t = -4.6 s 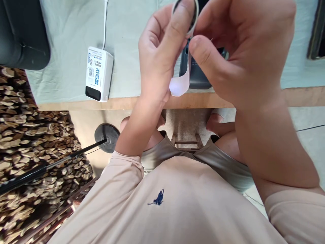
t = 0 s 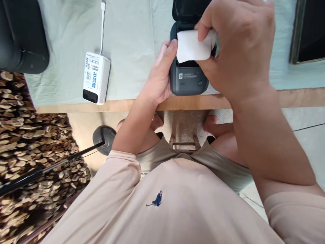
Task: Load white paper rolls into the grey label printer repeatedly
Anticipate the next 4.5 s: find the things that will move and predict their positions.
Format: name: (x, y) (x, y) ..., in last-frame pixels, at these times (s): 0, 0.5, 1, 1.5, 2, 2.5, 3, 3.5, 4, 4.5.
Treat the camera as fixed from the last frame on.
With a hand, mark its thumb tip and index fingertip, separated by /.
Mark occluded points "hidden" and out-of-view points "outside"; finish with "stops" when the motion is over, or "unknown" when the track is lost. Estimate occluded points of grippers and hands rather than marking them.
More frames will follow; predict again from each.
grey label printer: hidden hidden (190, 63) (190, 58) (187, 52) (195, 50) (186, 52) (187, 50) (186, 47) (196, 55)
thin white paper roll: (195, 45) (194, 45) (195, 44) (193, 51) (188, 54) (194, 64) (182, 84) (183, 80) (183, 76) (198, 55)
right hand: (204, 47)/(198, 36) (207, 45)/(200, 39) (205, 56)/(196, 47) (195, 56)/(192, 55) (212, 29)/(203, 15) outside (187, 56)/(196, 5) (190, 54)/outside (191, 60)/outside (218, 3)/(203, 32)

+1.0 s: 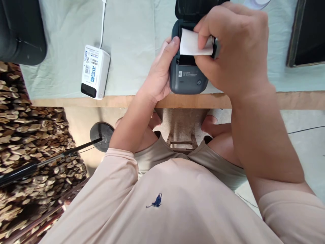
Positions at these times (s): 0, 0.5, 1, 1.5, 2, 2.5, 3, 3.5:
grey label printer: (189, 61) (190, 56) (187, 50) (195, 48) (186, 50) (187, 48) (186, 45) (195, 53)
thin white paper roll: (195, 43) (193, 49) (188, 52) (194, 62) (181, 82) (182, 78) (182, 74) (197, 53)
left hand: (176, 36)/(182, 40) (176, 40)/(187, 34) (188, 61)/(185, 34) (184, 79)/(175, 12) (176, 51)/(183, 37) (167, 27)/(190, 30) (166, 35)/(185, 49) (182, 45)/(196, 42)
right hand: (205, 55)/(196, 46) (195, 55)/(192, 53) (212, 28)/(204, 13) outside (187, 53)/(198, 3) (190, 52)/outside (191, 58)/outside (218, 2)/(204, 31)

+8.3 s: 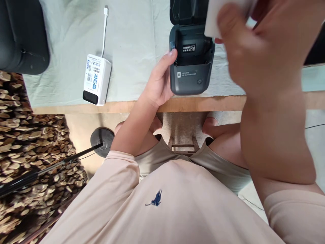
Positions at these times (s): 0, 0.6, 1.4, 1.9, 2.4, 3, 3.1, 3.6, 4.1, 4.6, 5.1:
grey label printer: (191, 56) (191, 65) (184, 54) (189, 54) (191, 54) (189, 54) (190, 53) (186, 52) (189, 51) (187, 49) (193, 54)
thick white paper roll: (226, 15) (198, 45) (180, 51) (192, 57) (194, 61) (192, 76) (193, 76) (187, 78) (194, 71) (189, 73) (195, 54)
left hand: (177, 48)/(194, 51) (184, 54)/(192, 42) (176, 45)/(192, 42) (189, 65)/(189, 45) (192, 82)/(168, 19) (186, 78)/(164, 24) (186, 79)/(163, 22) (177, 49)/(184, 31) (167, 49)/(183, 38) (170, 50)/(178, 50) (180, 58)/(187, 41)
right hand: (209, 31)/outside (202, 52)/(195, 31) (182, 57)/(183, 66) (210, 10)/(207, 7) (203, 11)/outside (195, 44)/(194, 29) (194, 44)/(200, 9) (190, 53)/(201, 7) (201, 46)/(208, 4) (199, 60)/outside outside/(211, 15)

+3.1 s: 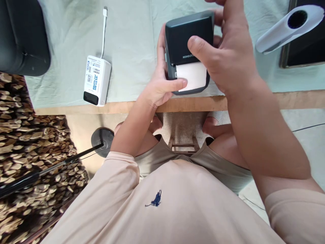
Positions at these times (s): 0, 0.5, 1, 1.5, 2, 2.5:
grey label printer: (188, 53) (185, 53) (187, 52) (186, 50) (192, 54) (193, 59)
thick white paper roll: (191, 76) (186, 78) (192, 71) (187, 73) (193, 54) (198, 59)
left hand: (185, 79)/(161, 23) (175, 49)/(183, 32) (166, 50)/(181, 39) (168, 51)/(177, 50) (178, 59)/(185, 42) (185, 60)/(190, 42)
right hand: (193, 44)/(198, 10) (189, 54)/(199, 7) (200, 46)/(206, 4) (197, 60)/outside outside/(209, 15) (206, 59)/(193, 38)

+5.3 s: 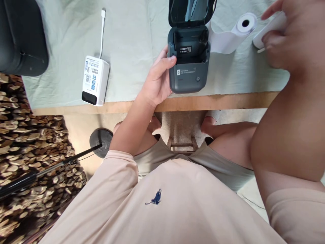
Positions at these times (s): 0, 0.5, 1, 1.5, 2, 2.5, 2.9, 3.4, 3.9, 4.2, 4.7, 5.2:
grey label printer: (188, 56) (190, 55) (189, 55) (188, 62) (189, 61) (185, 57) (183, 56) (190, 56) (184, 56) (183, 53) (182, 58) (186, 57)
thin white paper roll: (272, 30) (255, 32) (231, 35) (193, 39) (190, 48) (179, 49) (174, 53) (189, 61) (182, 72) (180, 76) (178, 83) (182, 80)
left hand: (178, 56)/(184, 33) (177, 55)/(184, 31) (178, 55)/(183, 33) (178, 56)/(185, 35) (178, 58)/(184, 38) (177, 51)/(184, 45) (177, 50)/(184, 40) (186, 75)/(185, 45) (183, 68)/(180, 48) (177, 65)/(178, 40) (179, 58)/(181, 37) (166, 56)/(175, 40)

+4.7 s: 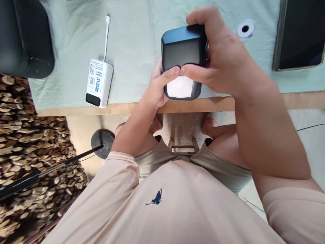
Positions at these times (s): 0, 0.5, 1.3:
grey label printer: (183, 62) (187, 61) (193, 61)
thin white paper roll: (180, 87) (186, 84) (193, 64)
left hand: (180, 63)/(182, 42) (168, 60)/(177, 45) (175, 57)/(187, 44)
right hand: (187, 72)/(183, 29) (194, 67)/(188, 25) outside/(228, 28)

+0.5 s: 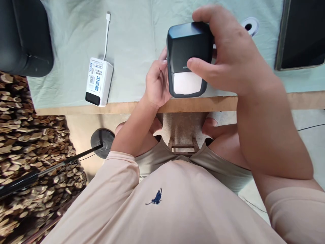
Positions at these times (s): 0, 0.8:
thin white paper roll: (187, 83) (194, 63)
left hand: (169, 59)/(179, 44) (177, 56)/(189, 42)
right hand: (195, 66)/(190, 23) outside/(231, 26)

